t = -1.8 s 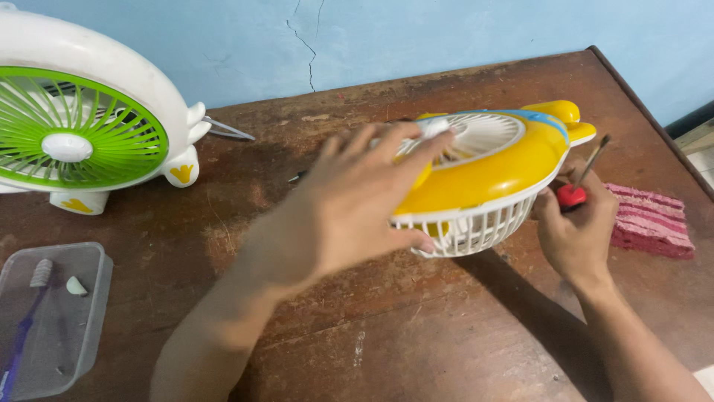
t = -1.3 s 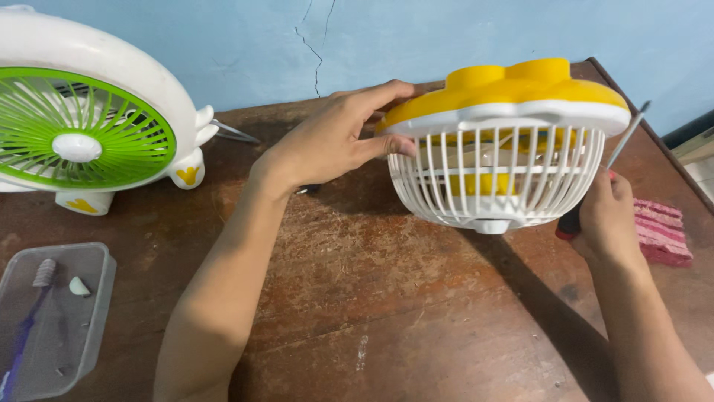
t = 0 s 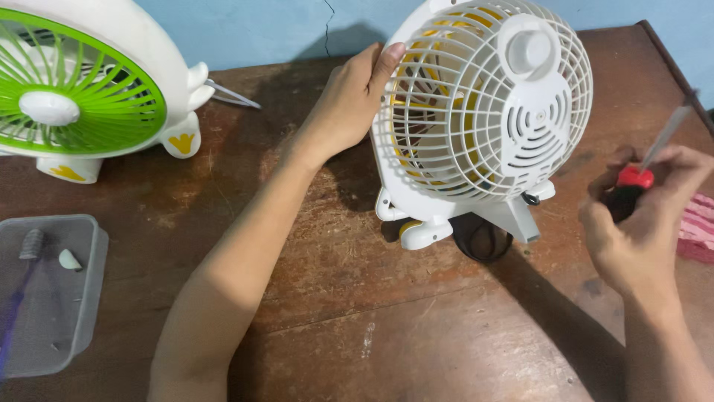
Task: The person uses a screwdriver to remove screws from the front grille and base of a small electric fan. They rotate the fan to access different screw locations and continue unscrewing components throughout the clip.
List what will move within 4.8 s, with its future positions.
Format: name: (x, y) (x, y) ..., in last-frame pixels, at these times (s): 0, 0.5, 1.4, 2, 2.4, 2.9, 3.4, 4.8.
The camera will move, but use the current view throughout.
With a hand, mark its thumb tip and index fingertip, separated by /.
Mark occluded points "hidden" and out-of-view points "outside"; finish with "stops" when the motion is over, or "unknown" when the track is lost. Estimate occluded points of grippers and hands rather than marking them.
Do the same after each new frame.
yellow and white electric fan: (474, 121) (468, 145) (464, 130) (472, 131) stops
red and black screwdriver: (635, 179) (513, 230) (572, 186) (555, 181) (555, 181) (546, 191) (539, 194) (547, 172)
left hand: (399, 47)/(396, 65) (378, 106)/(385, 121) (448, 227)/(462, 221) (442, 209)/(457, 210) stops
right hand: (589, 194)/(645, 161) (516, 258)/(538, 203) (600, 191)/(619, 154) (558, 179)/(594, 143) (555, 191)/(591, 147) (542, 200)/(585, 151) (530, 200)/(581, 155) (535, 179)/(577, 132)

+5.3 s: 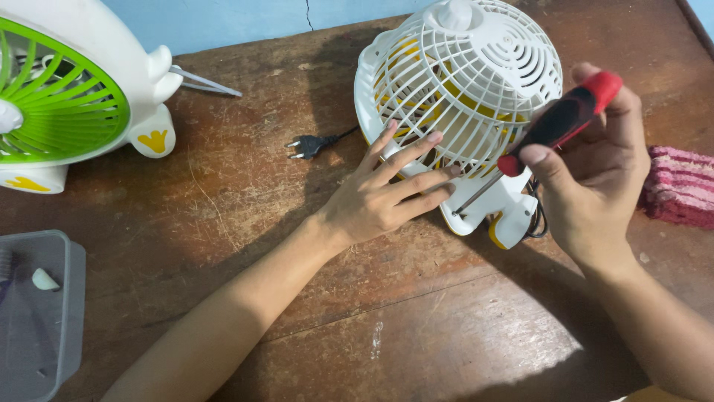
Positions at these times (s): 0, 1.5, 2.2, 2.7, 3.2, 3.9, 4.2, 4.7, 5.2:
yellow and white electric fan: (460, 109) (444, 108) stops
red and black screwdriver: (538, 142) (554, 145) (551, 147) (550, 152) (559, 146) (488, 157) (409, 168) (392, 175) (389, 180)
small metal screw: (455, 213) (446, 219) (447, 219) hidden hidden (287, 226) (115, 272) hidden hidden
left hand: (434, 199)/(445, 198) (461, 228)/(442, 213) (455, 231)/(438, 220) (451, 225)/(447, 225) (445, 203)/(447, 197) (278, 238)/(255, 231) (98, 286)/(64, 292) outside outside
right hand: (528, 147)/(579, 88) (539, 154)/(606, 104) (535, 162)/(606, 115) (535, 165)/(605, 117) (540, 156)/(616, 118) (476, 164)/(535, 118) (403, 180)/(447, 115) (398, 176)/(390, 171) (408, 181)/(398, 170)

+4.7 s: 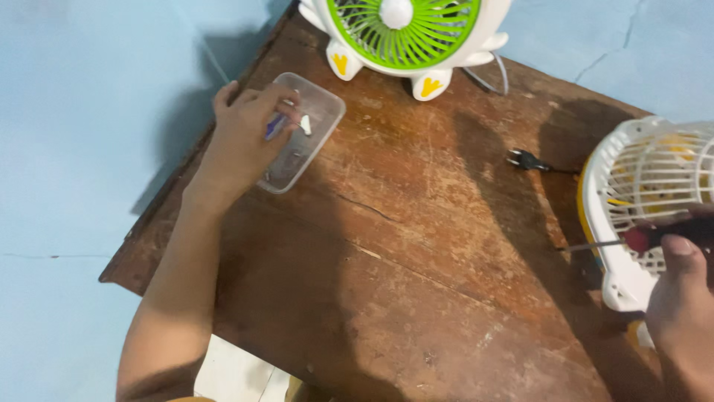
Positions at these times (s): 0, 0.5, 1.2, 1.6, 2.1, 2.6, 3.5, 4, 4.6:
yellow and white electric fan: (658, 212) (658, 212) (658, 212) (658, 212) (651, 209) (645, 223) (649, 249) (646, 247) (654, 248)
red and black screwdriver: (656, 237) (643, 238) outside outside outside outside outside outside outside
left hand: (292, 129)/(294, 99) (285, 129)/(293, 103) (382, 142)/(390, 121) (578, 237)/(599, 222) outside (696, 297)/outside (651, 288)/outside (675, 270)/outside (679, 315)/outside
right hand: (672, 240)/(649, 232) (674, 251)/(656, 236) outside outside outside outside outside (684, 352)/outside (686, 357)/outside

